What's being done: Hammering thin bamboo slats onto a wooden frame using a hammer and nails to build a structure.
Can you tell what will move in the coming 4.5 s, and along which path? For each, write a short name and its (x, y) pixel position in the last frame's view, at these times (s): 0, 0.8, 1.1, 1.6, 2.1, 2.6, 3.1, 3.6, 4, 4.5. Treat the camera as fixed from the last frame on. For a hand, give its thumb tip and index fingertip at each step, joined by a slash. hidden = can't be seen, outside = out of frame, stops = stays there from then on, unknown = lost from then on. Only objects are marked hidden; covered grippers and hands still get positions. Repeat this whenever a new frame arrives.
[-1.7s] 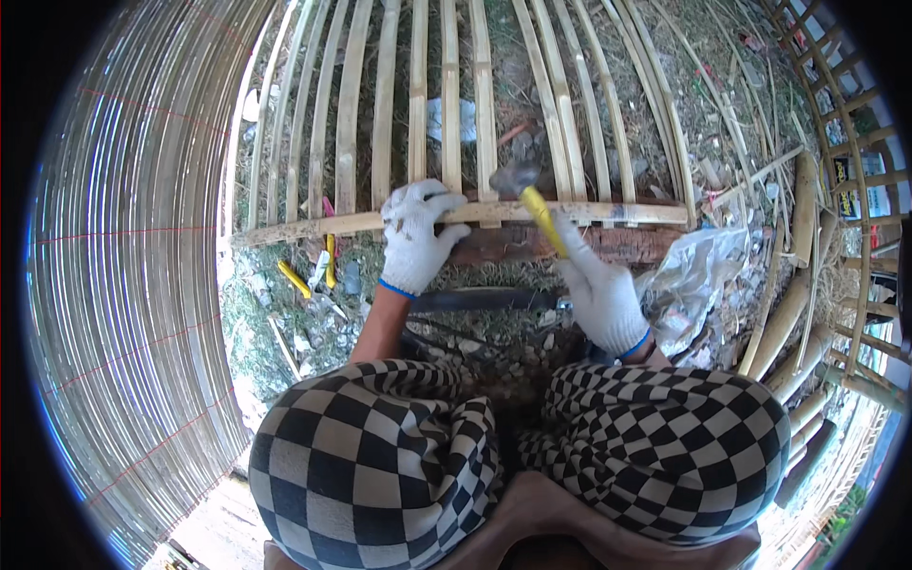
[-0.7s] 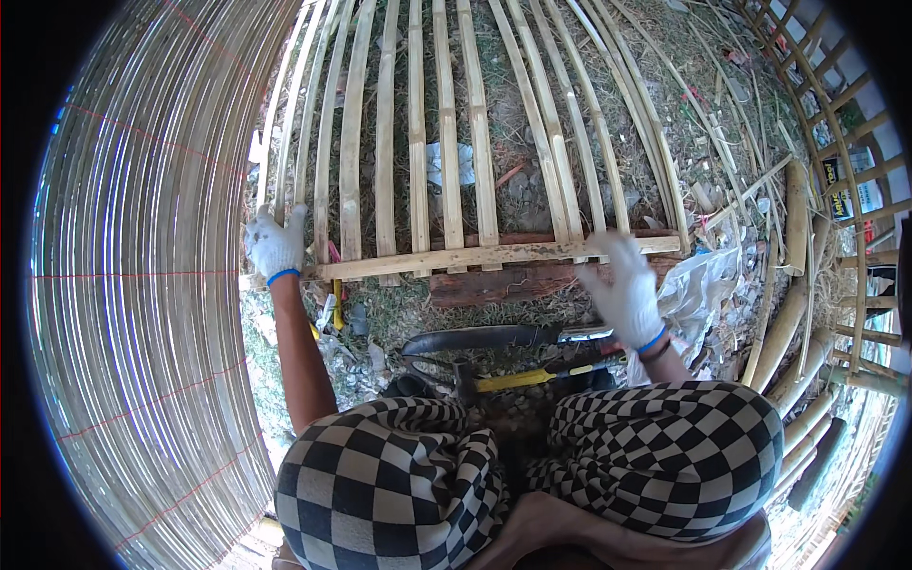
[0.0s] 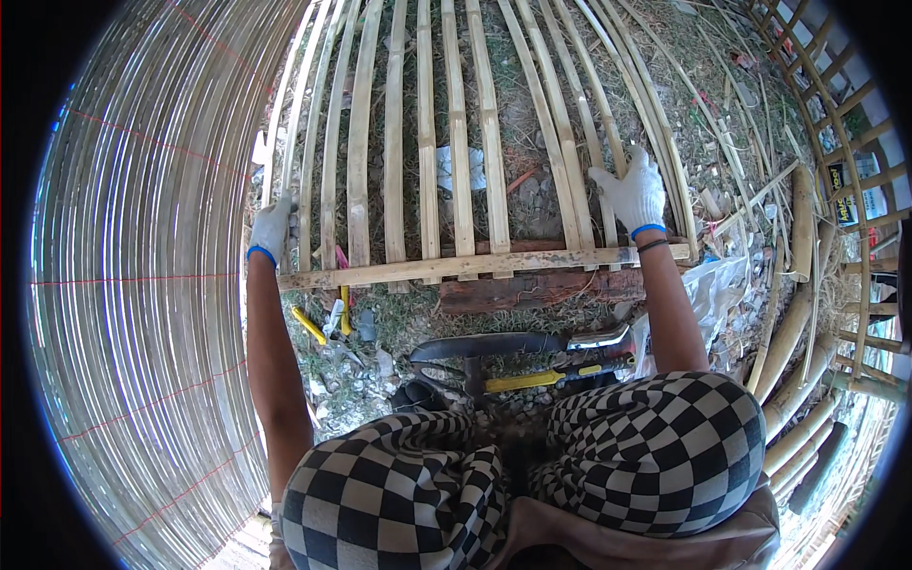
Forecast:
slatted bamboo frame: (443, 148) (418, 141) (380, 150) (345, 158) (361, 154) (360, 158) (366, 153) (368, 142) (372, 141) (380, 144)
wide bamboo slat: hidden (466, 132) (466, 132) (466, 132) (466, 132) (466, 132) (476, 121) (461, 113) stops
left hand: (287, 189)/(296, 206) (256, 204)/(268, 229) (230, 214)/(241, 241) (222, 218)/(228, 239) (237, 225)/(241, 231) (242, 236)/(233, 237) (430, 300)/(420, 253) (429, 293)/(423, 252) (476, 288)/(451, 242) (507, 208)/(481, 194)
right hand: (593, 173)/(637, 148) (584, 169)/(606, 181) (556, 170)/(575, 180) (512, 173)/(534, 181) (519, 173)/(560, 163) (517, 197)/(546, 165) (495, 229)/(509, 194) (470, 229)/(491, 187) (504, 247)/(520, 193) (527, 228)/(551, 202)

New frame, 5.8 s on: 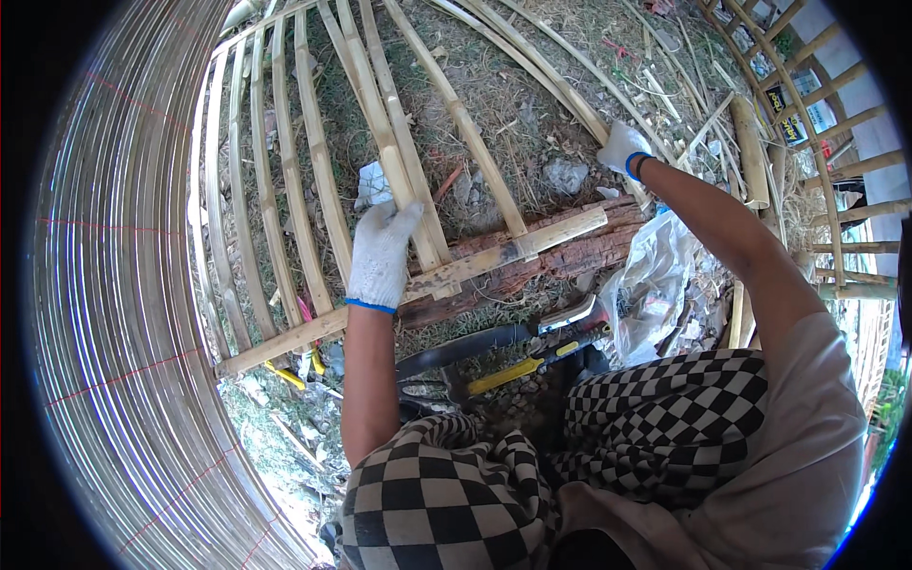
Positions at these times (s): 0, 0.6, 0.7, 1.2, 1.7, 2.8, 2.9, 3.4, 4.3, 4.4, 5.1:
bunch of bamboo slats: (527, 60) (489, 100) (472, 102) (451, 103) stops
thin bamboo slat: (594, 71) (594, 71) (594, 71) (556, 47) (530, 94) (503, 79) stops
wide bamboo slat: (382, 134) (378, 137) (373, 135) (362, 141) (370, 137) (374, 143) (388, 143) (406, 137) (419, 132) (420, 131) (430, 130)
narrow bamboo slat: hidden hidden hidden hidden hidden (352, 119) (369, 120) (381, 145) stops
left hand: (416, 202)/(417, 204) (409, 202)/(407, 197) (412, 206)/(410, 206) (399, 211)/(402, 212) (404, 209)/(407, 211) (390, 204)/(394, 195) (399, 196)/(411, 192) (416, 211)/(412, 211) (401, 320)/(382, 286) (406, 319)/(388, 287) (422, 298)/(406, 272)
right hand: (600, 153)/(614, 132) (521, 194)/(531, 186) (513, 192)/(532, 188) (615, 134)/(637, 112) (569, 170)/(575, 181) (396, 232)/(416, 231) (403, 236)/(424, 226) (424, 230)/(443, 219) (461, 210)/(481, 181) (462, 208)/(481, 178) (479, 187)/(494, 164)

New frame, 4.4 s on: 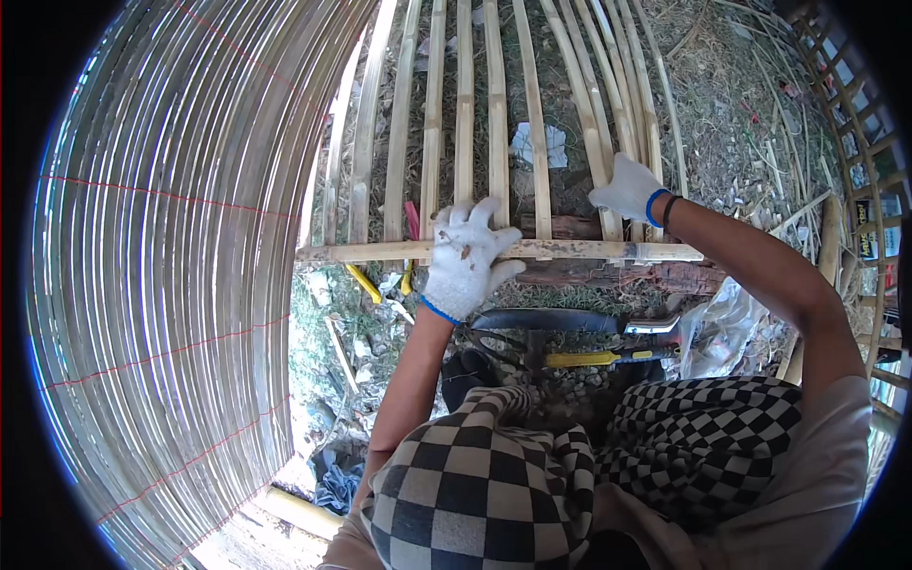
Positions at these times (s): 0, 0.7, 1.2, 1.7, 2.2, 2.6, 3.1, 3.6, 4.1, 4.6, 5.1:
bunch of bamboo slats: (636, 97) (636, 97) (660, 113) (661, 108) (656, 120) stops
thin bamboo slat: (670, 94) (670, 94) (670, 94) (670, 94) (670, 94) (697, 137) (694, 129) stops
wide bamboo slat: (586, 114) (605, 117) (605, 117) (605, 117) (605, 117) (605, 117) (605, 117) (605, 117) (597, 119) (597, 119) (586, 118)
left hand: (519, 271)/(516, 235) (540, 258)/(537, 228) (632, 193)/(582, 142) (661, 205)/(622, 149) (641, 199)/(613, 179) (643, 206)/(616, 178) (630, 206)/(626, 171) (586, 261)/(585, 221) (604, 268)/(613, 236) (564, 263)/(566, 211) (528, 258)/(522, 222)
right hand: (594, 195)/(616, 178) (617, 184)/(631, 170) (646, 191)/(652, 192) (646, 191)/(649, 191) (646, 194)/(650, 185) (666, 199)/(677, 198) (664, 188)/(674, 171) (621, 203)/(633, 185) (614, 204)/(606, 182) (613, 198)/(612, 187) (574, 258)/(572, 227)

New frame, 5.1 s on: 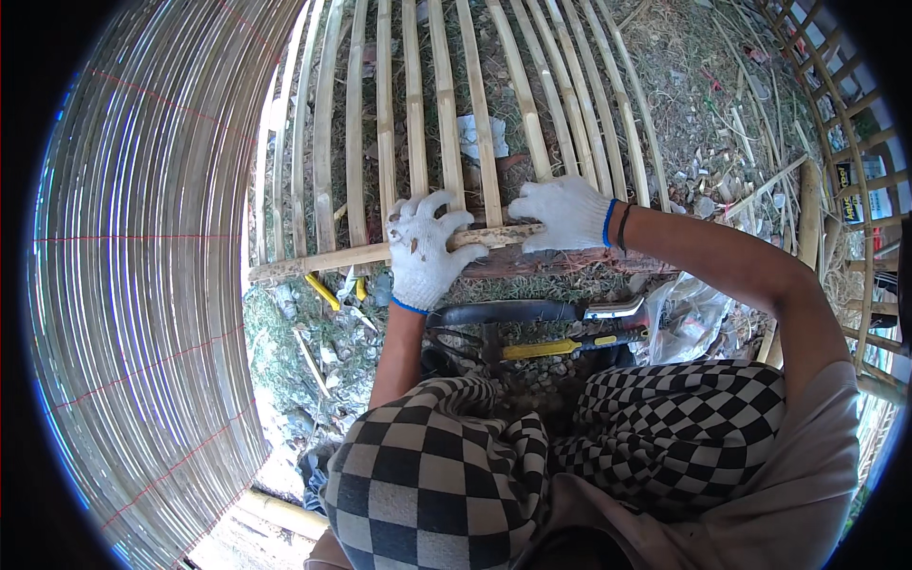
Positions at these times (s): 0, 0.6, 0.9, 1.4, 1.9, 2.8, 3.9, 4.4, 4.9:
narrow bamboo slat: (480, 108) (480, 108) (480, 108) (480, 108) (480, 108) (487, 126) (476, 122) stops
left hand: (477, 253)/(467, 217) (436, 257)/(426, 227) (447, 256)/(439, 213) (472, 244)/(466, 216) (481, 266)/(460, 216) (477, 256)/(460, 221) (486, 253)/(470, 226) stops
right hand: (526, 248)/(523, 216) (514, 243)/(521, 221) (519, 243)/(525, 212) (518, 242)/(520, 209) (524, 258)/(524, 208) (501, 205)/(513, 182) (523, 195)/(538, 173) (557, 345)/(567, 333) (702, 341)/(705, 334)

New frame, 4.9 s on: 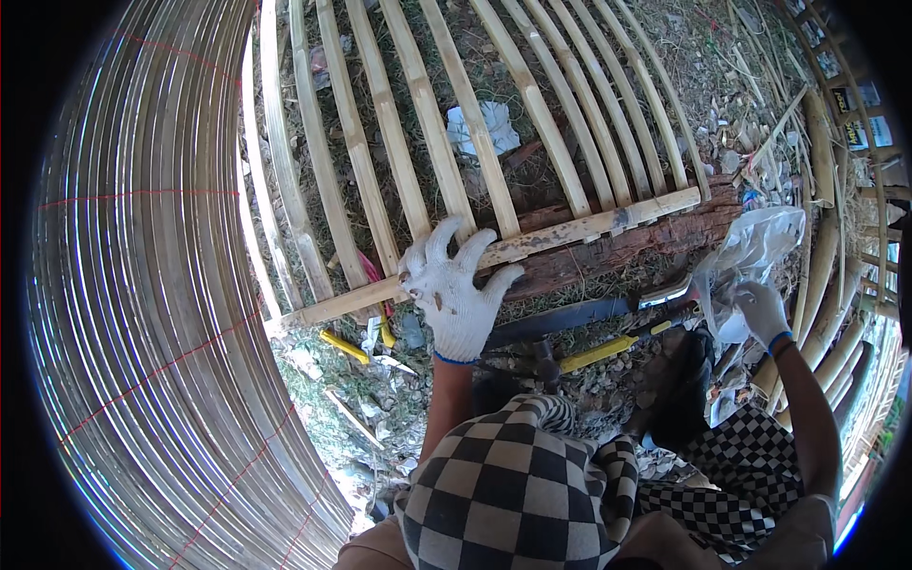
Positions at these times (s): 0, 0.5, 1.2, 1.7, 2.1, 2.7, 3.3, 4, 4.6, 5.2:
yellow-handled hammer: (601, 352) (601, 352) (601, 352) (601, 352) (601, 352) (601, 352) (600, 366) (583, 304) (588, 311) (589, 326)
small metal nail: hidden hidden hidden hidden hidden (522, 279) (510, 245) hidden hidden hidden
left hand: (515, 272)/(487, 239) (506, 270)/(480, 241) (499, 273)/(477, 238) (512, 277)/(483, 240) (514, 289)/(502, 260) (517, 270)/(512, 259) (517, 249)/(508, 245) (506, 250)/(506, 251) (508, 255)/(506, 249) (491, 271)/(475, 244)
right hand: (738, 297)/(739, 288) (713, 300)/(711, 283) (702, 284)/(703, 277) (746, 264)/(747, 264) (581, 266)/(569, 271) (532, 283)/(524, 289) (612, 375)/(616, 360) (586, 334)/(594, 308) (579, 335)/(591, 306) (584, 344)/(590, 313)

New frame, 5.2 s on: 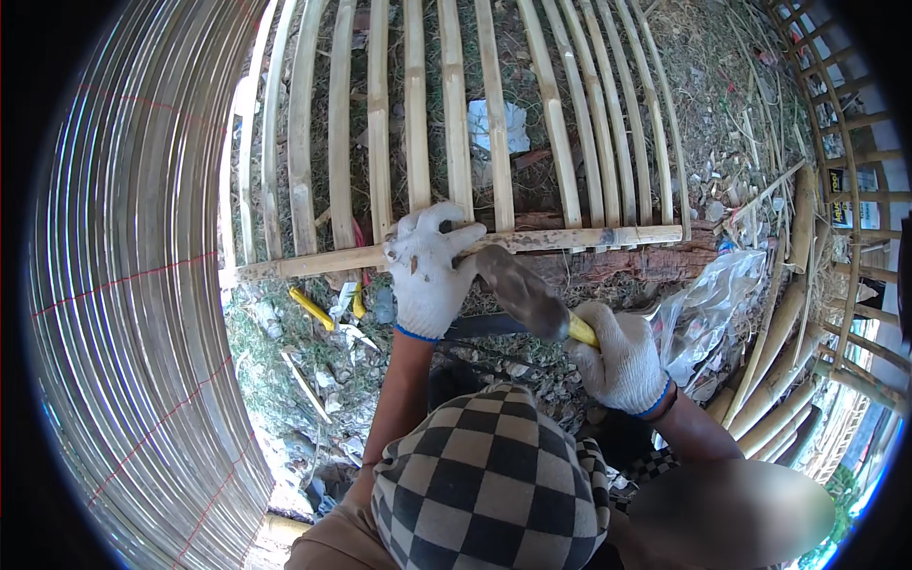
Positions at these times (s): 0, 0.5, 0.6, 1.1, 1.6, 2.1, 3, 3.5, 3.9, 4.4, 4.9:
yellow-handled hammer: (573, 325) (565, 292) (582, 292) (616, 352) (576, 271) (587, 361) (597, 354) stops
wide bamboo slat: (551, 105) (551, 105) (551, 105) (551, 105) (551, 105) (551, 105) (554, 108) (555, 108) (558, 110) (541, 111) (530, 115)
left hand: (483, 259)/(476, 230) (485, 262)/(485, 235) (487, 260)/(486, 232) (495, 258)/(489, 231) (486, 258)/(481, 230) (485, 265)/(480, 231) (441, 257)/(471, 229) (441, 250)/(478, 216) (438, 246)/(482, 219) (427, 246)/(477, 220) (420, 244)/(468, 218)
right hand: (563, 343)/(574, 314) (567, 314)/(579, 297) (579, 316)/(588, 294) (580, 343)/(592, 323) (571, 297)/(585, 289) (599, 370)/(613, 349) (591, 262)/(578, 253) (580, 261)/(571, 260) (575, 262)/(566, 263) (548, 268)/(543, 268) (542, 285)/(542, 263)

